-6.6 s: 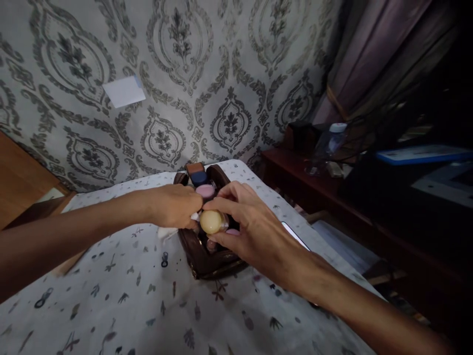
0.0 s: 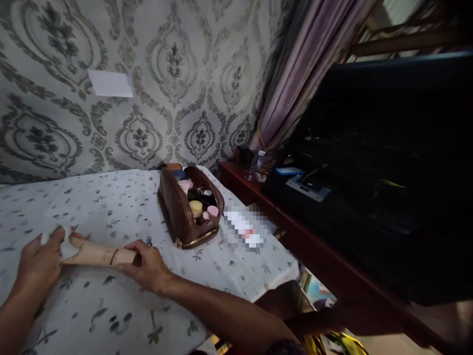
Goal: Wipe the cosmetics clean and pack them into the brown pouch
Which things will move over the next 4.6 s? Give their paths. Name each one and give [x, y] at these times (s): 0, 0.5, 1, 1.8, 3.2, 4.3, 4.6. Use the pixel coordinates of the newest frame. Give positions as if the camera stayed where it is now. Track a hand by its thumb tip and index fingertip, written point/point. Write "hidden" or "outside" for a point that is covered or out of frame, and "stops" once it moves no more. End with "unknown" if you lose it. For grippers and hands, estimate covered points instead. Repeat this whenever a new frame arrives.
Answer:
beige cosmetic tube: [98, 255] [123, 253] [93, 253] [97, 254] [91, 264] [82, 272] [102, 271]
white wipe: [67, 243] [115, 247] [126, 251] [73, 250] [65, 249] [46, 269] [100, 267]
right hand: [116, 270]/[121, 251] [130, 262]/[131, 247] [134, 256]/[135, 251] [129, 258]/[131, 252] [127, 263]/[124, 254] [122, 274]/[121, 264] [123, 271]/[122, 264]

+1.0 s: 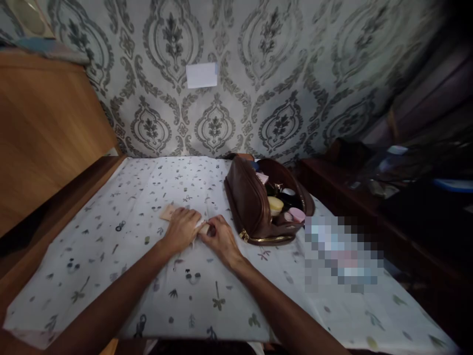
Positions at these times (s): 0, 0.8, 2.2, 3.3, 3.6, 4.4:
beige cosmetic tube: [181, 219] [182, 220] [179, 226] [173, 228] [187, 233] [173, 229]
white wipe: [198, 226] [164, 211] [163, 209] [151, 218] [182, 231] [152, 221]
left hand: [202, 220]/[198, 223] [168, 204]/[170, 205] [159, 198]/[157, 211] [151, 215]/[149, 220] [178, 222]/[181, 220] [149, 219]/[150, 221]
right hand: [203, 232]/[205, 229] [200, 232]/[202, 228] [199, 236]/[197, 227] [195, 243]/[195, 235] [196, 241]/[196, 235] [195, 239]/[193, 228]

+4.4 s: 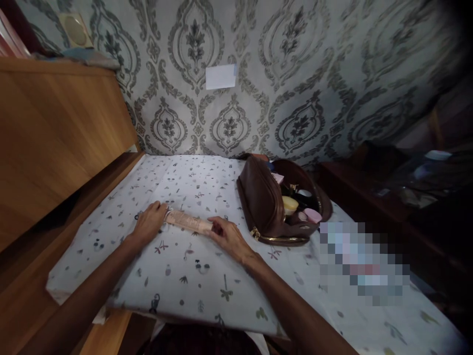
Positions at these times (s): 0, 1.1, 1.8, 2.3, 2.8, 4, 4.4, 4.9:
beige cosmetic tube: [186, 222] [185, 226] [184, 217] [186, 227] [176, 226] [178, 228] [185, 230] [203, 200]
white wipe: [167, 213] [167, 218] [210, 225] [168, 224] [209, 226] [212, 228] [168, 230] [174, 213]
left hand: [165, 211]/[166, 213] [171, 204]/[168, 214] [213, 230]/[207, 223] [174, 231]/[169, 222] [206, 229]/[206, 222] [210, 222]/[205, 224] [175, 212]/[169, 221] [165, 197]/[175, 203]
right hand: [207, 233]/[205, 222] [207, 237]/[205, 228] [211, 232]/[210, 229] [207, 237]/[205, 227] [207, 236]/[207, 231] [206, 239]/[207, 235] [205, 240]/[203, 231] [212, 219]/[219, 221]

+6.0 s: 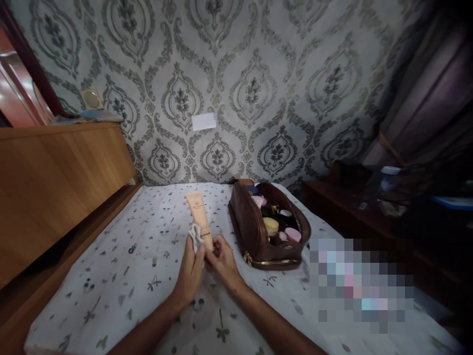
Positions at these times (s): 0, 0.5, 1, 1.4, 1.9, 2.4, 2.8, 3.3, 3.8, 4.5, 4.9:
beige cosmetic tube: [200, 219] [188, 231] [195, 228] [191, 230] [192, 217] [187, 253] [191, 261] [202, 261] [188, 254] [197, 261] [197, 261]
white wipe: [195, 237] [171, 208] [191, 246] [175, 218] [188, 246] [164, 241] [161, 233] [182, 240] [160, 261] [165, 251] [171, 250]
left hand: [202, 244]/[196, 230] [174, 206]/[169, 195] [192, 223]/[197, 224] [170, 202]/[184, 206] [199, 233]/[195, 233] [178, 244]/[180, 242] [174, 219]/[176, 227] [186, 237]/[194, 232] [183, 225]/[180, 239] [179, 228]/[182, 244] [169, 219]/[183, 234]
right hand: [201, 247]/[210, 249] [195, 259]/[204, 257] [205, 244]/[201, 247] [204, 246]/[200, 249] [198, 254]/[199, 243] [198, 251]/[200, 253] [212, 255]/[184, 255] [194, 263]/[189, 248] [199, 271]/[188, 244] [196, 268]/[189, 259] [197, 265]/[189, 259]

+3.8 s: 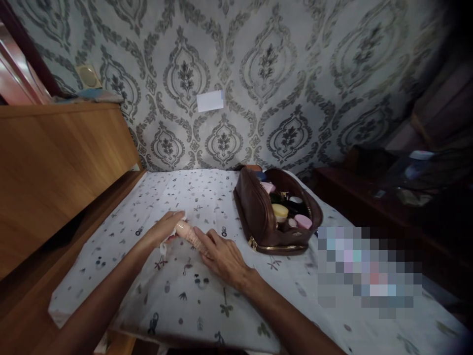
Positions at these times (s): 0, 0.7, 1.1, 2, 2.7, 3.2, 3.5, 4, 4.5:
beige cosmetic tube: [194, 238] [203, 245] [203, 245] [250, 222] [286, 177] [276, 181] stops
white wipe: [166, 244] [170, 235] [176, 234] [231, 220] [254, 178] [246, 182] [247, 179] [245, 175] [239, 171]
left hand: [188, 210]/[185, 224] [185, 213]/[187, 229] [174, 204]/[188, 219] [231, 219]/[239, 208] [253, 180]/[261, 172] [248, 183]/[252, 179] [250, 181]/[253, 178] [250, 177]/[251, 174] [247, 172]/[244, 171]
right hand: [204, 254]/[193, 229] [201, 252]/[194, 243] [203, 248]/[194, 243] [247, 234]/[249, 208] [290, 192]/[288, 185] [287, 193]/[288, 200] [282, 187]/[283, 192] [274, 195]/[276, 192] [283, 192]/[278, 190]

